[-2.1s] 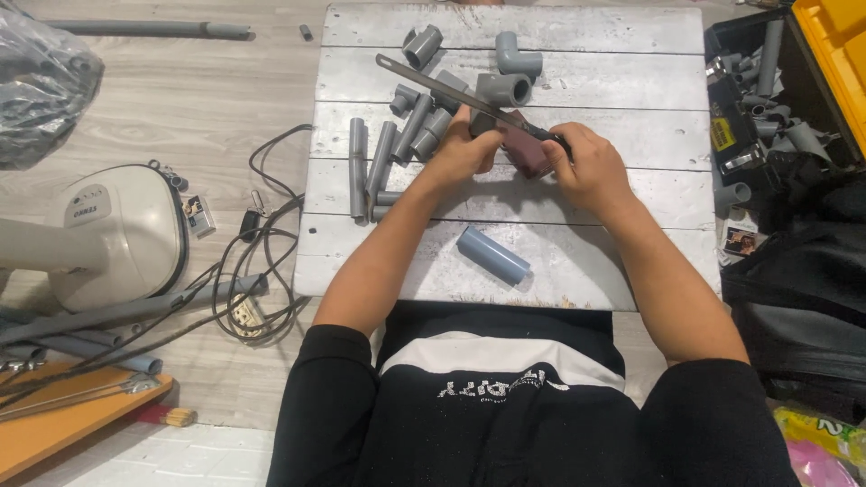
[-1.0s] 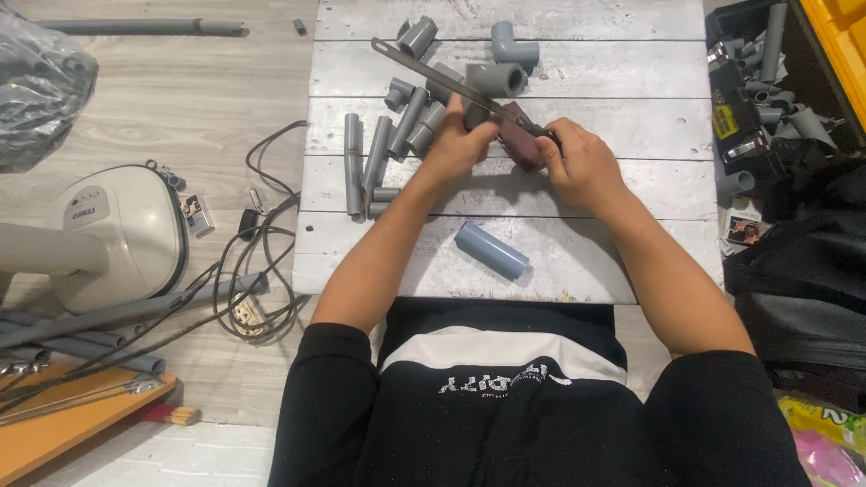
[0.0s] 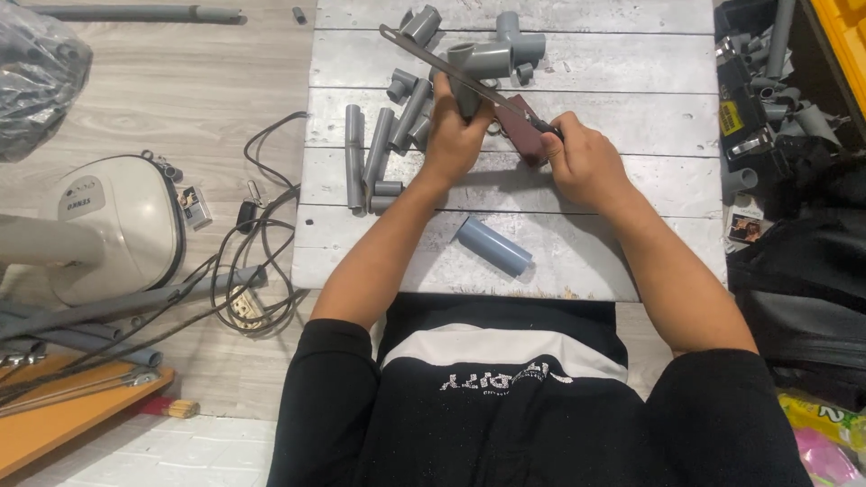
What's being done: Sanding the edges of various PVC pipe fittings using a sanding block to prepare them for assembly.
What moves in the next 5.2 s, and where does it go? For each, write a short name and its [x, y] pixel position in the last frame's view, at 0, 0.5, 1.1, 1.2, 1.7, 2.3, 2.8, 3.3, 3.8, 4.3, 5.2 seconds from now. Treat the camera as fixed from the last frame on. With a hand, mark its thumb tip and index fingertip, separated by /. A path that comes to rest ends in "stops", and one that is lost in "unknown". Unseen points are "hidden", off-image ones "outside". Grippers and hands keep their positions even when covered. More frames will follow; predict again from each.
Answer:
metal saw blade with black handle: [476, 87] [476, 86] [477, 83] [477, 83] [479, 84] [479, 88] [478, 89] [477, 88] [488, 87] [498, 87] [490, 88]
gray PVC tee fitting with pipe: [474, 69] [493, 80] [494, 78] [494, 78] [496, 81] [509, 92] [509, 92] [507, 95] [511, 87] [489, 68] [497, 76]
left hand: [490, 104]/[468, 70] [501, 114]/[482, 88] [504, 113]/[479, 62] [504, 114]/[478, 62] [505, 115]/[485, 74] [508, 128]/[490, 74] [508, 126]/[490, 72] [511, 126]/[493, 80] [511, 124]/[488, 69] [502, 111]/[491, 71] [505, 121]/[499, 90]
right hand: [544, 134]/[554, 135] [543, 137]/[553, 135] [547, 134]/[557, 132] [547, 134]/[559, 132] [547, 136]/[559, 135] [546, 138]/[557, 137] [544, 139]/[558, 137] [542, 141]/[557, 139] [549, 138]/[564, 137] [567, 124]/[578, 128] [551, 131]/[570, 135]

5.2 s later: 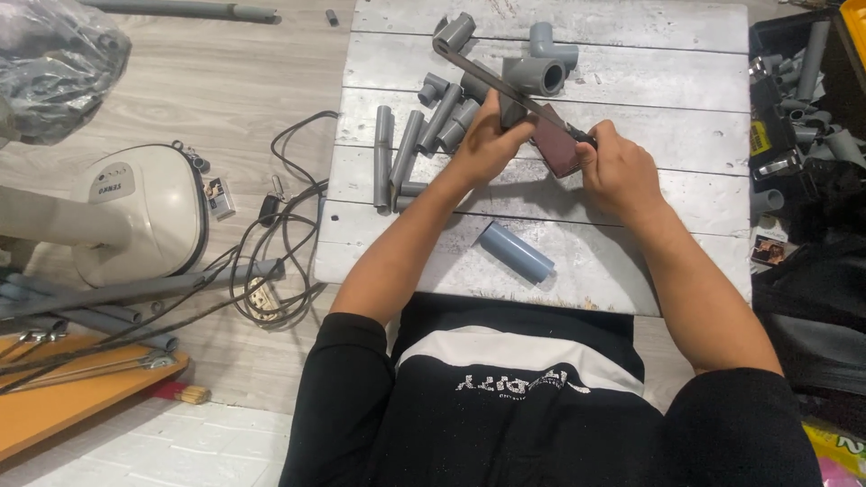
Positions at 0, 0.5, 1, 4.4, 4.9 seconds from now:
metal saw blade with black handle: [517, 95] [508, 123] [527, 105] hidden hidden
gray PVC tee fitting with pipe: [525, 82] [523, 89] [522, 88] [536, 103] [504, 84]
left hand: [530, 128]/[526, 97] [528, 126]/[526, 81] [534, 134]/[533, 86] [533, 137]/[531, 94] [513, 118]/[496, 83]
right hand: [577, 139]/[595, 144] [568, 159]/[576, 148] [597, 130]/[611, 134] unknown

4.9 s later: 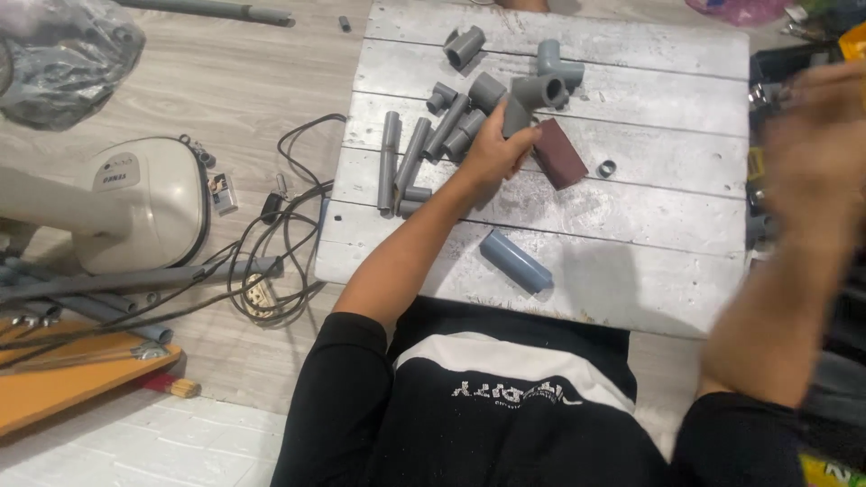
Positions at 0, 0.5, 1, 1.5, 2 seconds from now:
metal saw blade with black handle: hidden [599, 117] [532, 109] [547, 112] [551, 117]
gray PVC tee fitting with pipe: [529, 99] [528, 92] [562, 115] [539, 89] [547, 94]
left hand: [536, 132]/[521, 97] [537, 126]/[534, 109] [565, 157]/[561, 145] [549, 128]/[555, 104] [553, 135]/[552, 110]
right hand: [800, 104]/[804, 85] [617, 149]/[621, 156] [597, 157]/[605, 164] [604, 153]/[616, 158] [602, 155]/[611, 160]

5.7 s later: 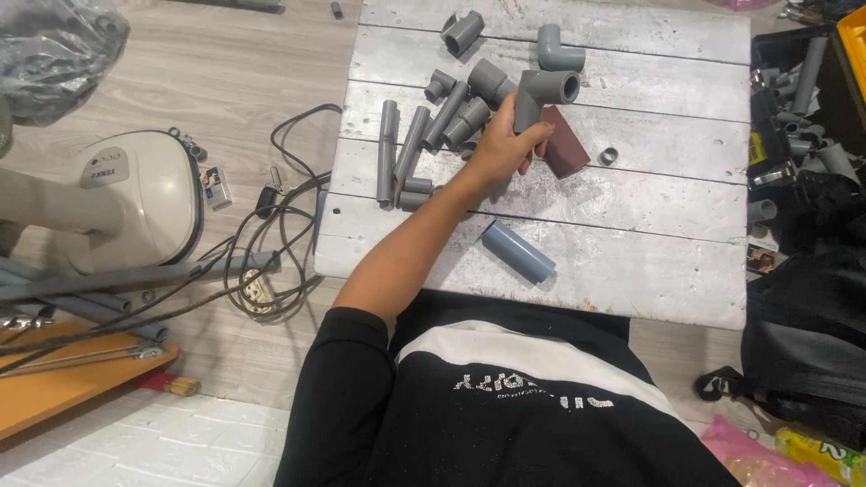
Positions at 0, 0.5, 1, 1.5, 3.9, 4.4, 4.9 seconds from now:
left hand: [547, 126]/[542, 100] [545, 127]/[540, 103] [542, 128]/[537, 104] [541, 133]/[531, 101] [534, 125]/[524, 99] [540, 125]/[533, 104] [545, 124]/[536, 99]

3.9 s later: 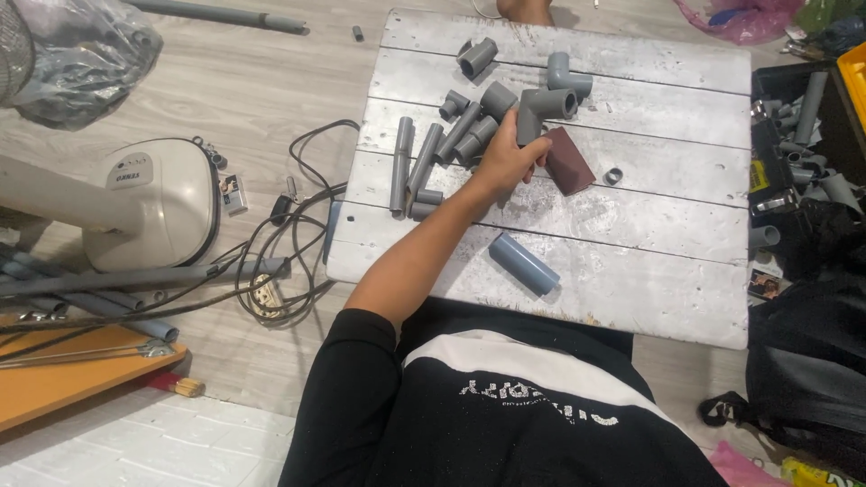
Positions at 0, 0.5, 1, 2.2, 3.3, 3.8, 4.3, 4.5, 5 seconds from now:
gray PVC tee fitting with pipe: [541, 108] [548, 112] [550, 114] [550, 113] [566, 122] [548, 110] [564, 130] [537, 103] [566, 129]
left hand: [546, 144]/[537, 120] [552, 145]/[545, 124] [556, 143]/[548, 120] [552, 161]/[551, 130] [563, 162]/[562, 145] [552, 150]/[551, 126] [564, 170]/[558, 124] [543, 142]/[533, 107] [560, 155]/[549, 120]

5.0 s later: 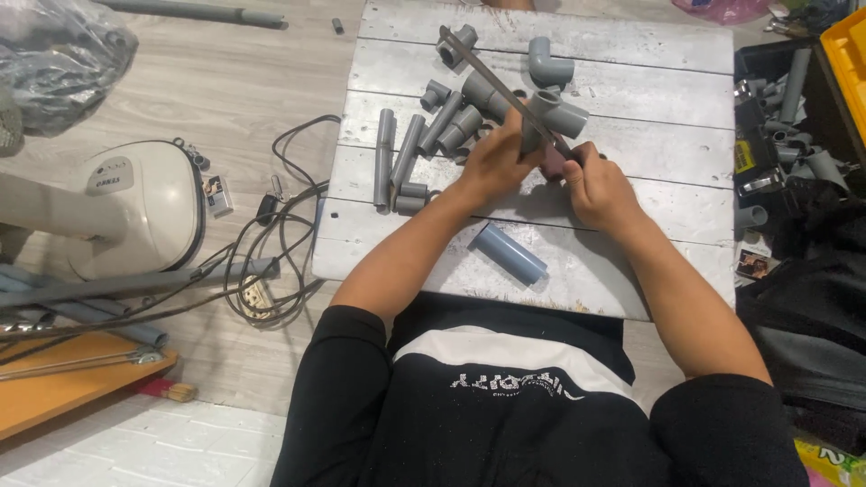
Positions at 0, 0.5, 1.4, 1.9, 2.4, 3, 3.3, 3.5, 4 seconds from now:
metal saw blade with black handle: [514, 101] [512, 111] [516, 116] [516, 115] [509, 119] [510, 117] [516, 114] [517, 113] [506, 117]
gray PVC tee fitting with pipe: [548, 116] [538, 108] [546, 112] [533, 102] [547, 120] [551, 124] [520, 97] [538, 107] [524, 106]
left hand: [543, 143]/[531, 108] [542, 141]/[525, 107] [543, 151]/[542, 110] [541, 139]/[528, 92] [547, 147]/[539, 101] [548, 154]/[536, 104] [530, 133]/[514, 88] [540, 143]/[527, 89] [543, 135]/[524, 100]

